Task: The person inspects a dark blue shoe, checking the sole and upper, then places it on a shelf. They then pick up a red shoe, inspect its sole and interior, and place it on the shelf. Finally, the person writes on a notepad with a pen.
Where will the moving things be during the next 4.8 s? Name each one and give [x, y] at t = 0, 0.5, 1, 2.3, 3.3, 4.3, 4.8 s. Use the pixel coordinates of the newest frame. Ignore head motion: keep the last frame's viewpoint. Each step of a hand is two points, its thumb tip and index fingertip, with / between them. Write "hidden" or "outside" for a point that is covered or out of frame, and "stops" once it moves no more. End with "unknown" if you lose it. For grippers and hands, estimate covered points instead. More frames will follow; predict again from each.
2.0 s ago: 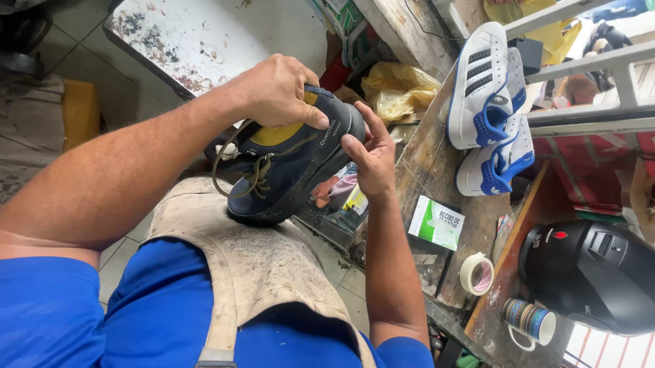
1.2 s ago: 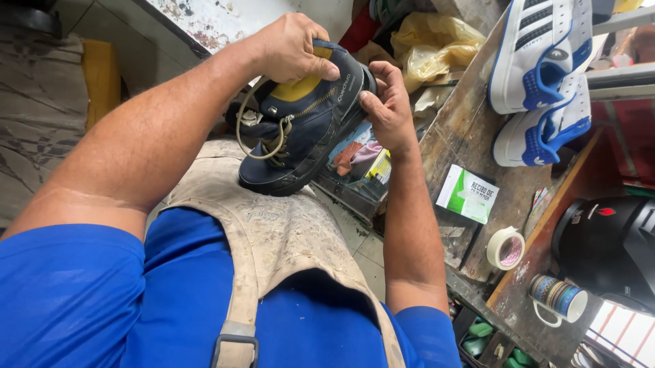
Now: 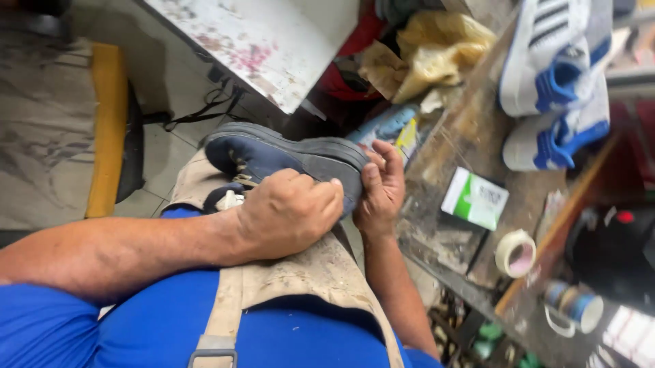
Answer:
dark blue boot with yellow collar: [278, 169] [277, 172] [279, 171] [217, 138] [249, 169] [249, 189] [230, 182]
black rubber boot sole: [297, 145] [293, 144] [305, 142] [299, 133] [266, 116] [333, 111] [322, 95]
left hand: [333, 203]/[339, 190] [330, 199]/[335, 188] [326, 199]/[331, 188] [193, 144]/[187, 133] [289, 158]/[234, 89] [261, 200]/[229, 157] [267, 208]/[257, 160]
right hand: [373, 166]/[377, 146] [371, 162]/[387, 142] [368, 147]/[385, 128] [326, 101]/[346, 88] [300, 174]/[315, 144] [384, 70]/[418, 39] [390, 60]/[411, 26]

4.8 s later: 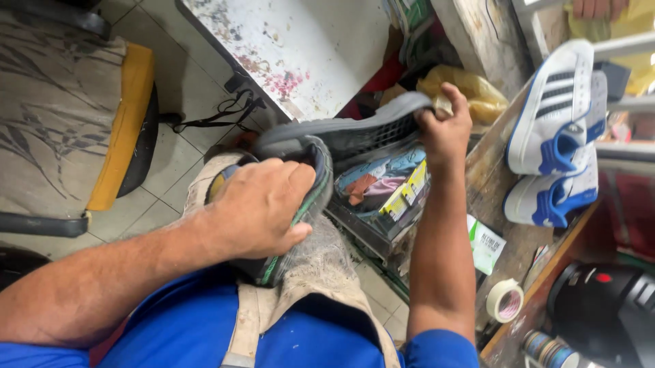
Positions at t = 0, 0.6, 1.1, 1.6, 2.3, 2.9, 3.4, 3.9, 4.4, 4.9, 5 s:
dark blue boot with yellow collar: [276, 204] [271, 201] [265, 202] [343, 115] [306, 67] [287, 53] [326, 36] [305, 136] [298, 129] [238, 134] [236, 135]
black rubber boot sole: [353, 131] [317, 120] [303, 115] [355, 196] [312, 181] [301, 177] [343, 160] [345, 103] [353, 115] [341, 102] [342, 99]
left hand: [306, 233]/[305, 187] [313, 219]/[318, 177] [300, 215]/[291, 173] [293, 162]/[295, 83] [308, 63]/[264, 26] [278, 24]/[240, 16] [297, 34]/outside [356, 118]/[312, 26] [350, 92]/[325, 13] [298, 114]/[288, 45] [292, 114]/[290, 46]
right hand: [421, 111]/[443, 86] [353, 140]/[349, 112] [330, 121]/[330, 104] [317, 108]/[326, 88] [313, 131]/[324, 140] [315, 144]/[325, 117] [357, 130]/[360, 116] [352, 135]/[372, 103] [363, 115]/[385, 89] [366, 97]/[371, 70] [367, 96]/[370, 69]

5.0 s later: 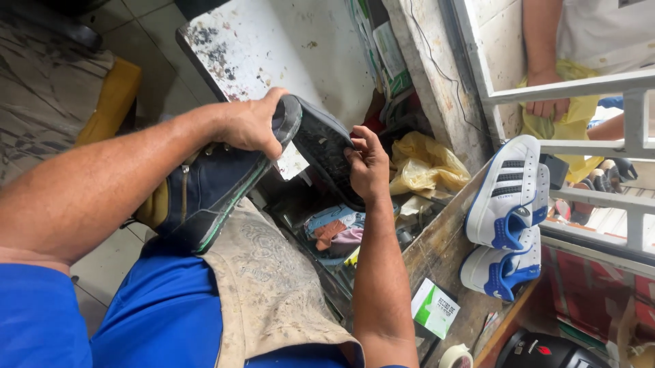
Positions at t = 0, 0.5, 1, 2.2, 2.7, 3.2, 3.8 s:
dark blue boot with yellow collar: [217, 179] [239, 173] [284, 166] [283, 139] [291, 133] [299, 133] [304, 132]
black rubber boot sole: [325, 151] [322, 136] [337, 166] [319, 174] [319, 150] [332, 150] [339, 139]
left hand: [277, 169]/[284, 103] [287, 148]/[295, 78] [316, 166]/[340, 100] [283, 110]/[291, 92] [337, 110]/[322, 73] [341, 116]/[327, 82] [330, 104]/[335, 100]
right hand: [349, 152]/[355, 129] [325, 150]/[341, 118] [368, 146]/[371, 129] [317, 177]/[330, 156] [314, 153]/[336, 130] [315, 163]/[339, 134] [348, 142]/[342, 128]

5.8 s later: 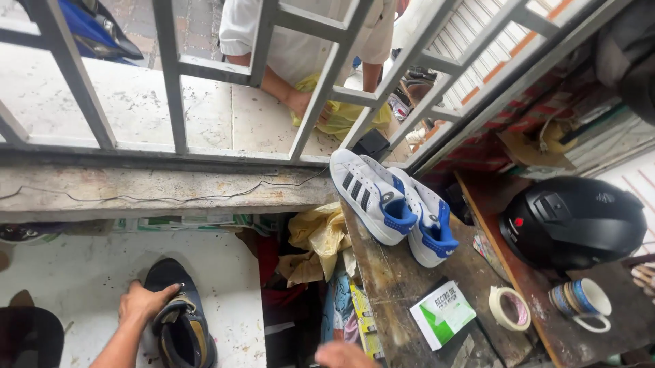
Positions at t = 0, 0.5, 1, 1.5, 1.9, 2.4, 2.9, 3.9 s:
black pen: [489, 342] [489, 342] [489, 342] [489, 342] [489, 342] [489, 342] [489, 342] [555, 350]
left hand: [178, 285]/[142, 287] [147, 314]/[115, 308] unknown
right hand: [319, 354]/[314, 335] outside/[338, 362] outside outside outside outside [502, 311]/[498, 300] [535, 350]/[537, 349]

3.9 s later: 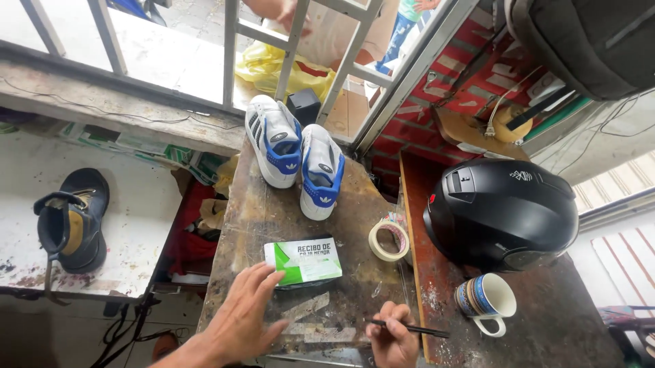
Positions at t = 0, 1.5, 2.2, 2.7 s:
black pen: [409, 328] [383, 330] [384, 326] [351, 323]
left hand: [287, 326]/[283, 274] [299, 290]/[289, 246] [287, 294]/[281, 239] [255, 302]/[262, 242]
right hand: [387, 322]/[389, 322] [365, 310]/[362, 301] [366, 307]/[372, 297] [350, 296]/[361, 292]

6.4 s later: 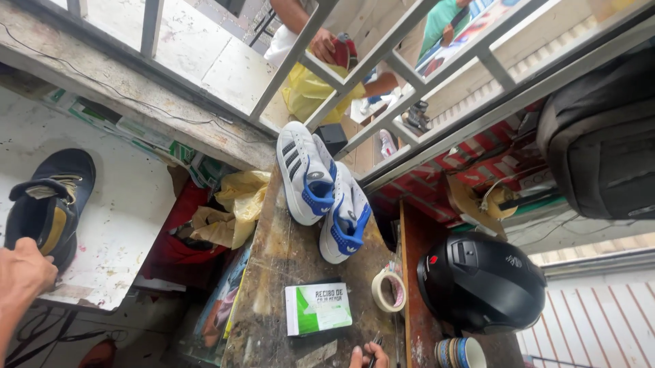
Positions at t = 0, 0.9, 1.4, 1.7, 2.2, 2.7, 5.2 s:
dark blue boot with yellow collar: [51, 210] [53, 207] [54, 207] [58, 203] [67, 209] [67, 209] [58, 209]
black pen: [374, 354] [374, 352] [372, 357] [367, 366] outside outside outside
left hand: [50, 258]/[27, 256] [49, 270]/[29, 255] [50, 271]/[27, 252] [65, 268]/[36, 231] [193, 281]/[185, 243] [272, 325]/[285, 296] [87, 221]/[42, 191]

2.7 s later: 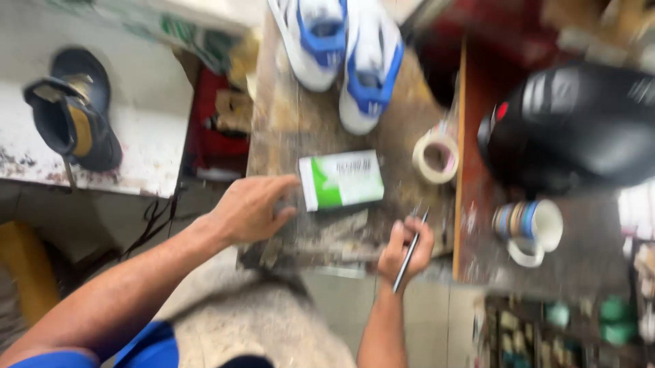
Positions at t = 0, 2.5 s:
dark blue boot with yellow collar: [74, 110] [91, 114]
left hand: [286, 203]/[294, 172] [119, 122]/[72, 98]
right hand: [399, 223]/[411, 221] [410, 222]/[425, 221]

